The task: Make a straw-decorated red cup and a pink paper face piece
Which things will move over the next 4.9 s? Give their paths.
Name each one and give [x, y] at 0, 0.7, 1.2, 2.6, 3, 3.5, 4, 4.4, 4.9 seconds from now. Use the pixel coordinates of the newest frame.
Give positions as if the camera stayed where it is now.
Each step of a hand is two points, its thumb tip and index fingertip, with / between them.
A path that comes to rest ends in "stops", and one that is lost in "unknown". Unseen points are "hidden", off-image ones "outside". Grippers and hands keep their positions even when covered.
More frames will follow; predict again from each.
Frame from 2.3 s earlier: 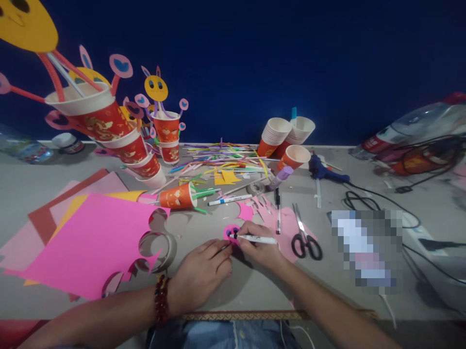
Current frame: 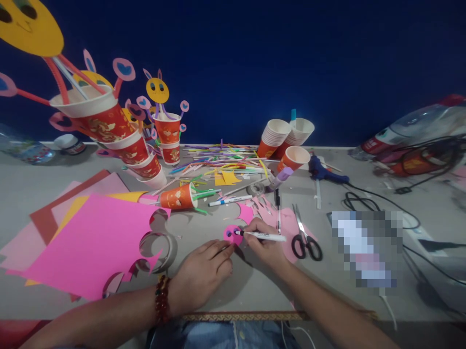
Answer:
white marker: [264, 236] [274, 231] [270, 247] [234, 203] stops
clear pen with black grip: [278, 213] [278, 213] [278, 213] [281, 208] [303, 216] [282, 292] [390, 291] [277, 246] [264, 244]
black pen cap: [277, 198] [277, 198] [277, 198] [279, 198] [298, 201] [246, 287] [234, 303] [231, 273] [231, 273]
left hand: [228, 271]/[229, 266] [227, 268]/[230, 265] [227, 259]/[234, 258] [219, 216]/[216, 215] [223, 231]/[224, 220] [242, 289]/[233, 288] [231, 306]/[219, 316] [232, 276]/[226, 266] [232, 277]/[225, 266]
right hand: [247, 233]/[248, 240] [255, 228]/[258, 232] [249, 254]/[254, 257] [283, 213]/[283, 204] [303, 221]/[294, 219] [267, 308]/[263, 295] [347, 268]/[345, 286] [248, 244]/[250, 241] [243, 240]/[245, 245]

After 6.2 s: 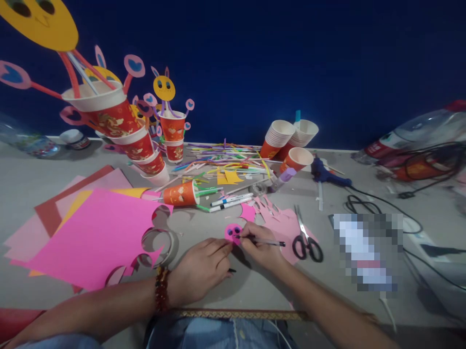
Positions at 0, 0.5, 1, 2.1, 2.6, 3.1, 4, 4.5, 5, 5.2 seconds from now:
clear pen with black grip: [263, 241] [263, 240] [263, 241] [265, 240] [268, 240] [267, 242] [291, 236] [305, 278] [285, 288] [296, 318]
black pen cap: [232, 270] [231, 270] [232, 271] [232, 270] [232, 271] [232, 271] [233, 270] [234, 261] [241, 274] [247, 293]
left hand: [233, 275]/[227, 264] [233, 276]/[227, 263] [233, 276]/[228, 261] [232, 276]/[227, 263] [232, 276]/[227, 263] [232, 276]/[227, 262] [231, 270]/[227, 262] [235, 262]/[224, 260] [237, 270]/[228, 267] [240, 292]/[229, 282]
right hand: [243, 238]/[244, 243] [244, 237]/[244, 243] [244, 238]/[245, 243] [246, 236]/[248, 244] [247, 235]/[249, 243] [246, 236]/[249, 244] [258, 226]/[260, 229] [261, 257]/[255, 261] [245, 270]/[238, 269] [245, 303]/[241, 284]

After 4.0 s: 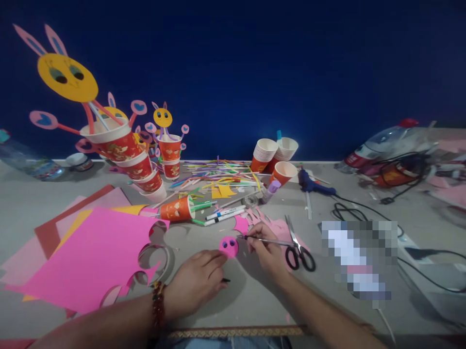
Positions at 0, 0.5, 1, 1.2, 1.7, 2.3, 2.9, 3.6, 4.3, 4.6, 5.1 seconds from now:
clear pen with black grip: [269, 240] [276, 273] [264, 286] [271, 310] [273, 320] [296, 315] [289, 238] [291, 242] stops
black pen cap: [226, 281] [225, 268] [229, 278] [233, 294] [231, 299] [243, 273] [282, 212] stops
left hand: [226, 283]/[222, 275] [228, 273]/[219, 272] [231, 282]/[223, 280] [232, 302]/[223, 295] [235, 323]/[218, 299] [247, 298]/[232, 275] [227, 245]/[222, 241] [228, 261]/[235, 248] [231, 265]/[237, 248] [227, 265]/[231, 241] [220, 262]/[231, 243]
right hand: [249, 236]/[251, 239] [251, 265]/[246, 270] [237, 280]/[231, 280] [236, 312]/[235, 295] [254, 304]/[263, 302] [265, 272]/[254, 280] [299, 237]/[280, 222] [245, 257]/[242, 257] [237, 261]/[242, 268] [257, 238]/[256, 244] [288, 206]/[290, 218]

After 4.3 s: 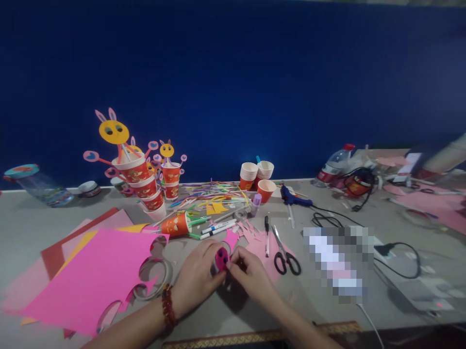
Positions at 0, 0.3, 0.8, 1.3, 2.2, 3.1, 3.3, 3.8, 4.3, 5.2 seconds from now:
pink paper face circle: [221, 259] [220, 257] [216, 258] [225, 271] [220, 263] [220, 264] [220, 262] [219, 256] [217, 252] [217, 252]
purple and white glue stick: [256, 204] [256, 204] [256, 204] [256, 204] [252, 214] [268, 220] [271, 218] [244, 235] [244, 232] [250, 233]
purple glue stick cap: [257, 199] [257, 199] [257, 199] [257, 199] [250, 212] [262, 219] [262, 219] [252, 218] stops
left hand: [223, 267]/[227, 251] [220, 266]/[222, 246] [214, 268]/[223, 248] [221, 282]/[233, 261] [220, 274]/[225, 250] [221, 276]/[226, 252] [222, 272]/[226, 250] [221, 265]/[220, 242] [219, 263]/[218, 242] [217, 259]/[221, 245]
right hand: [228, 263]/[233, 269] [244, 241]/[245, 248] [267, 213]/[271, 224] [267, 231]/[266, 236] [253, 215]/[254, 222] [268, 225]/[270, 216] [272, 220]/[272, 215] [242, 240]/[240, 236] [243, 232]/[244, 228] [242, 235]/[241, 226]

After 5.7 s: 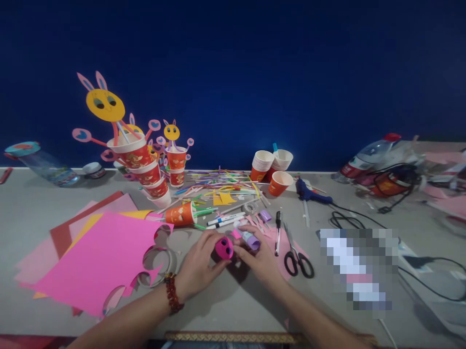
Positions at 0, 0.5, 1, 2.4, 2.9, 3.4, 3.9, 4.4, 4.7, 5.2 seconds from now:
pink paper face circle: [224, 248] [223, 249] [222, 245] [215, 234] [226, 250] [232, 259] [233, 255] [231, 259] [228, 251] [225, 251]
purple and white glue stick: [248, 238] [250, 236] [252, 235] [259, 234] [254, 236] [251, 240] [258, 261] [259, 268] [261, 254] [246, 266]
left hand: [227, 259]/[227, 237] [226, 256]/[227, 238] [226, 253]/[225, 238] [220, 243]/[215, 224] [230, 262]/[230, 238] [232, 279]/[234, 245] [221, 259]/[220, 254] [221, 264]/[226, 267] [222, 247]/[219, 251] [222, 249]/[222, 253]
right hand: [235, 246]/[238, 230] [234, 247]/[240, 230] [239, 243]/[243, 227] [246, 240]/[250, 227] [241, 247]/[246, 227] [241, 253]/[241, 239] [246, 269]/[240, 270] [242, 273]/[241, 271] [257, 263]/[254, 239] [241, 268]/[231, 250]

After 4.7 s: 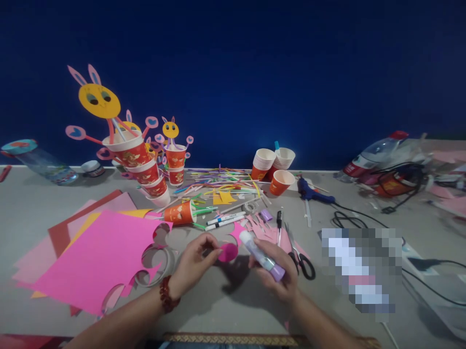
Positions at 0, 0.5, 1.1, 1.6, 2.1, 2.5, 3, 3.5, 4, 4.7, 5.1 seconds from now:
pink paper face circle: [228, 252] [225, 252] [224, 258] [226, 260] [227, 260] [229, 258] [229, 254] [226, 258] [226, 253] [225, 265] [226, 266]
purple and white glue stick: [262, 257] [246, 269] [240, 271] [241, 269] [243, 265] [250, 261] [253, 246] [251, 248] [251, 247] [253, 266] [253, 266]
left hand: [222, 248]/[218, 252] [221, 250]/[222, 254] [220, 253]/[223, 256] [223, 254]/[224, 259] [226, 254]/[224, 257] [227, 252]/[224, 252] [222, 251]/[221, 254] [220, 247]/[237, 251] [225, 251]/[232, 241] [216, 266]/[233, 250] [222, 269]/[238, 260]
right hand: [258, 265]/[254, 241] [241, 271]/[231, 252] [235, 269]/[227, 256] [237, 265]/[230, 253] [236, 263]/[233, 252] [241, 260]/[240, 249] [242, 249]/[242, 233] [240, 252]/[240, 236] [240, 250]/[239, 234] [242, 264]/[240, 256] [242, 264]/[239, 257]

